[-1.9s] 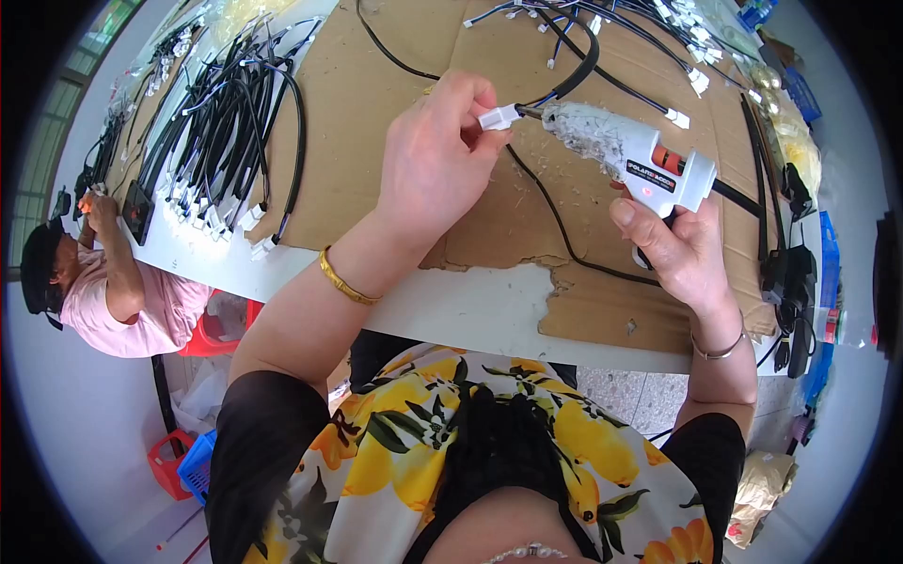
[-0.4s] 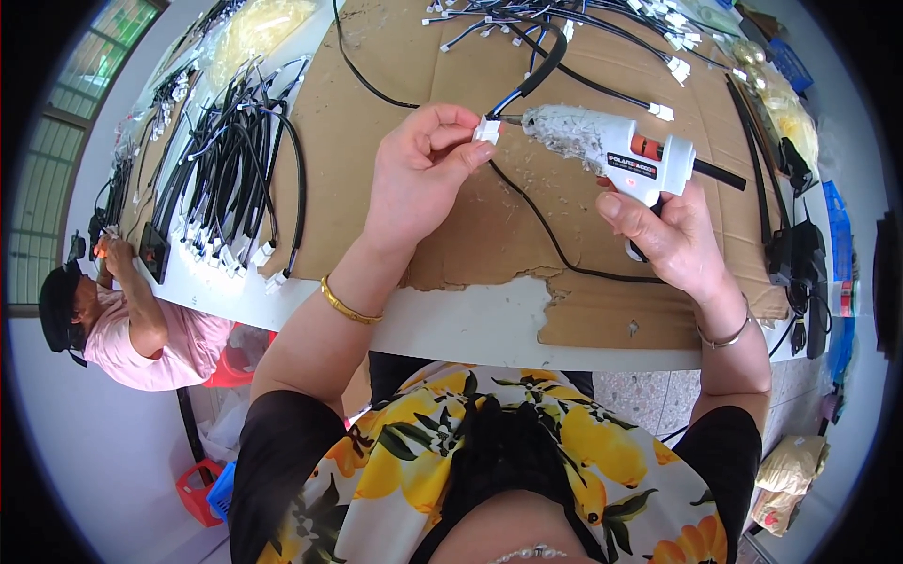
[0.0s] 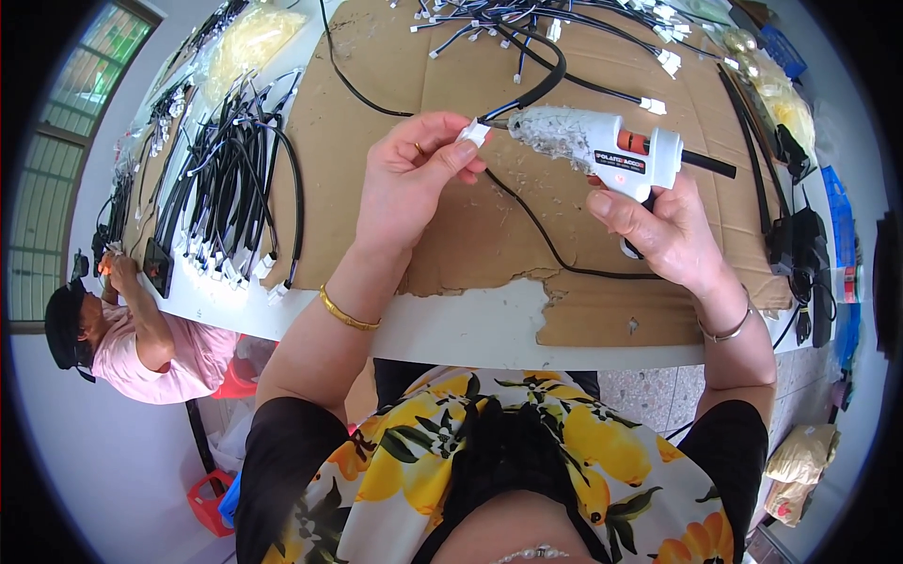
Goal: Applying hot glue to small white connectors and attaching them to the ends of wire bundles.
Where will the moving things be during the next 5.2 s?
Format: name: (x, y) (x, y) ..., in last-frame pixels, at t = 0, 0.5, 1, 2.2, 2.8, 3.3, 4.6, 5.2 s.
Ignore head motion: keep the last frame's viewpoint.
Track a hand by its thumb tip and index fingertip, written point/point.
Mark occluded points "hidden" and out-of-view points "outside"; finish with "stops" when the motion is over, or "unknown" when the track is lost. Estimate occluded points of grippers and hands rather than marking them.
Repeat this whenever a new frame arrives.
white hot glue gun: (610, 145) (614, 142) (610, 142) (610, 144) (619, 127) stops
left hand: (467, 144)/(468, 123) (455, 136)/(473, 122) (445, 132)/(469, 131) (448, 136)/(472, 137) (446, 139)/(472, 136) (452, 142)/(466, 123) (468, 152)/(454, 128) (461, 149)/(451, 126)
right hand: (595, 201)/(596, 175) (596, 200)/(595, 182) (596, 199)/(594, 182) (598, 200)/(598, 185) (616, 176)/(606, 194) stops

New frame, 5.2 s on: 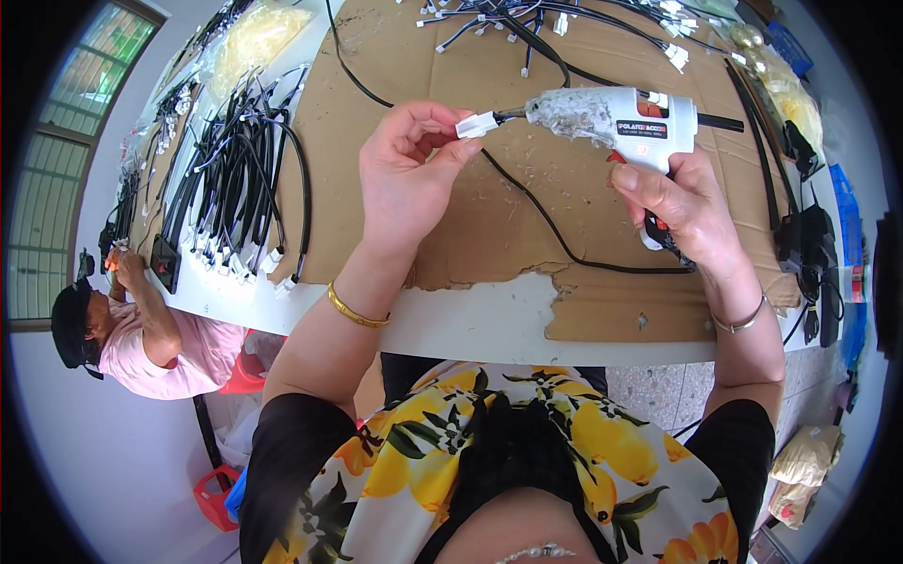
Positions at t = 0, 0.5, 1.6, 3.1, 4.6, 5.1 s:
white hot glue gun: (629, 121) (621, 128) (625, 125) (625, 124) (661, 88) (661, 87)
black wire bundle with white connector: (562, 66) (564, 68) (566, 66) (564, 62) (380, 31) (317, 108)
left hand: (470, 141)/(459, 117) (468, 136)/(454, 115) (451, 124)/(466, 119) (451, 130)/(468, 125) (304, 131)/(268, 137) (143, 31)/(133, 39)
right hand: (622, 167)/(620, 182) (613, 172)/(611, 181) (613, 174)/(614, 178) (617, 169)/(616, 184) (688, 130)/(622, 94) (685, 118)/(620, 92)

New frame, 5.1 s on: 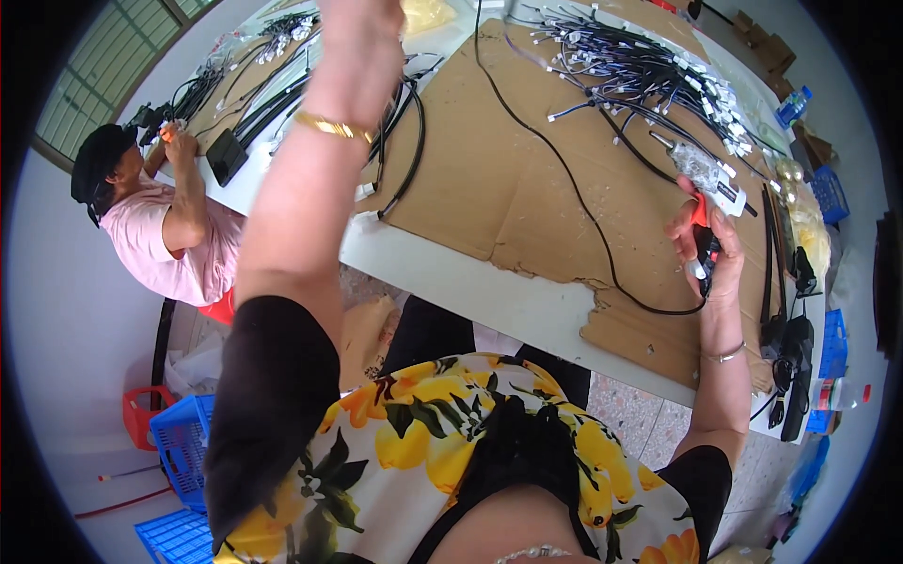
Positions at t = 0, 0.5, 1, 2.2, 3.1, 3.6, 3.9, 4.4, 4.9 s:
white hot glue gun: (708, 180) (698, 176) (696, 181) (736, 188) (742, 196) (734, 132) (688, 149) (752, 151) (725, 140)
black wire bundle with white connector: (514, 90) (445, 113) (394, 135) (419, 139) stops
black wire bundle with white connector: (625, 140) (625, 140) (625, 140) (629, 161) (659, 165) (668, 153) (646, 193) (685, 193) (648, 139)
left hand: outside (374, 112)/(362, 111) (378, 196)/(366, 185) (613, 139)/(620, 140) (640, 119)/(659, 119) (615, 117)/(623, 105) (583, 150)/(615, 181) (608, 245)/(615, 251) (597, 226)/(614, 224)
right hand: (718, 203)/(679, 176) (713, 204)/(678, 181) (711, 208)/(673, 186) (740, 201)/(715, 181) (749, 238)/(702, 178) (721, 162)/(678, 121) (690, 168)/(651, 138) (742, 156)/(708, 133) (724, 161)/(691, 127)

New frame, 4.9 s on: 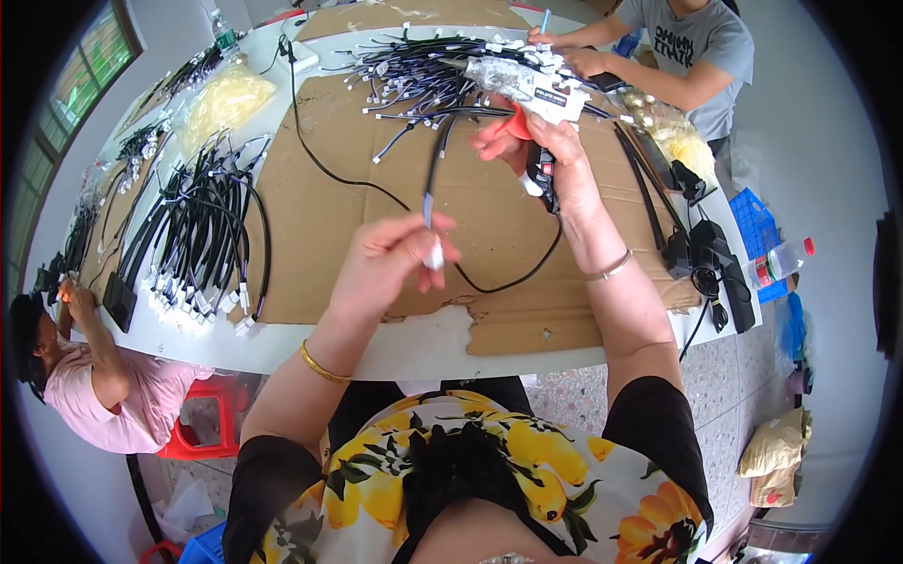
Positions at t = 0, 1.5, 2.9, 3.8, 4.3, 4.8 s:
white hot glue gun: (533, 93) (514, 207) (506, 211) stops
black wire bundle with white connector: (440, 133) (408, 140) (408, 139) (409, 137) (408, 136) (416, 137)
left hand: (430, 234)/(449, 225) (414, 220)/(410, 204) (411, 220)/(407, 209) (413, 217)/(410, 206) (411, 219)/(404, 207) (408, 220)/(401, 211)
right hand: (536, 115)/(496, 98) (506, 248)/(498, 230) (500, 250)/(502, 243) stops

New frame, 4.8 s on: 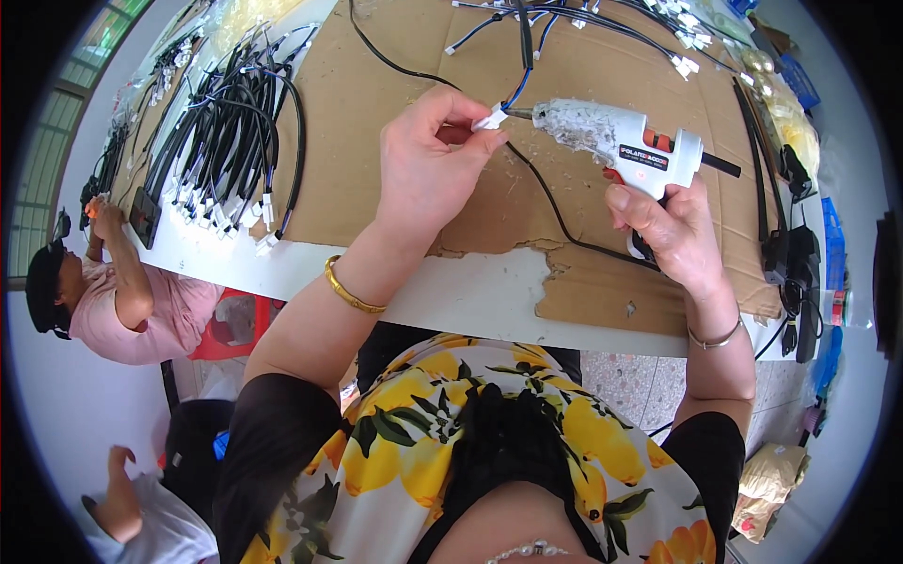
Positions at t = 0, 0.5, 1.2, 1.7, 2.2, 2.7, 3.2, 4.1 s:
black wire bundle with white connector: (523, 23) (542, 29) (544, 27) (557, 37) (565, 52) stops

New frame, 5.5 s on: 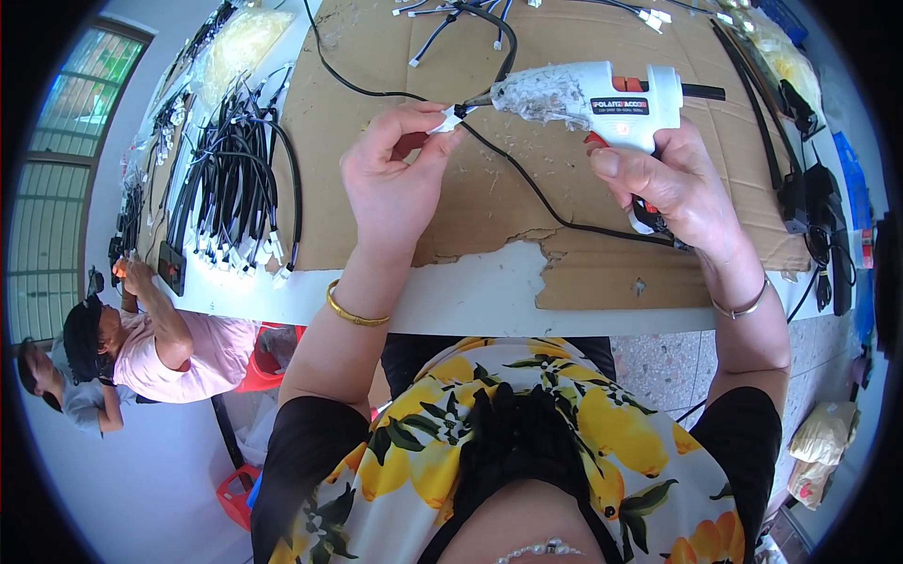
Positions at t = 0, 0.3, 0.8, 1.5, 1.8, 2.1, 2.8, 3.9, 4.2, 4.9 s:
white hot glue gun: (607, 100) (607, 99) (600, 101) (595, 107) (592, 111) (592, 110) (604, 102) (599, 104) (597, 106) (604, 96)
black wire bundle with white connector: (511, 37) (509, 29) (509, 33) (511, 36) (510, 37) (509, 37) (508, 36) (503, 24) (504, 25) (488, 11)
left hand: (453, 132)/(441, 124) (456, 131)/(446, 121) (464, 135)/(452, 121) (466, 138)/(451, 124) (460, 136)/(447, 124) (459, 135)/(449, 126) (457, 134)/(447, 122) (449, 128)/(455, 113) (447, 130)/(458, 115) (438, 123)/(448, 107)

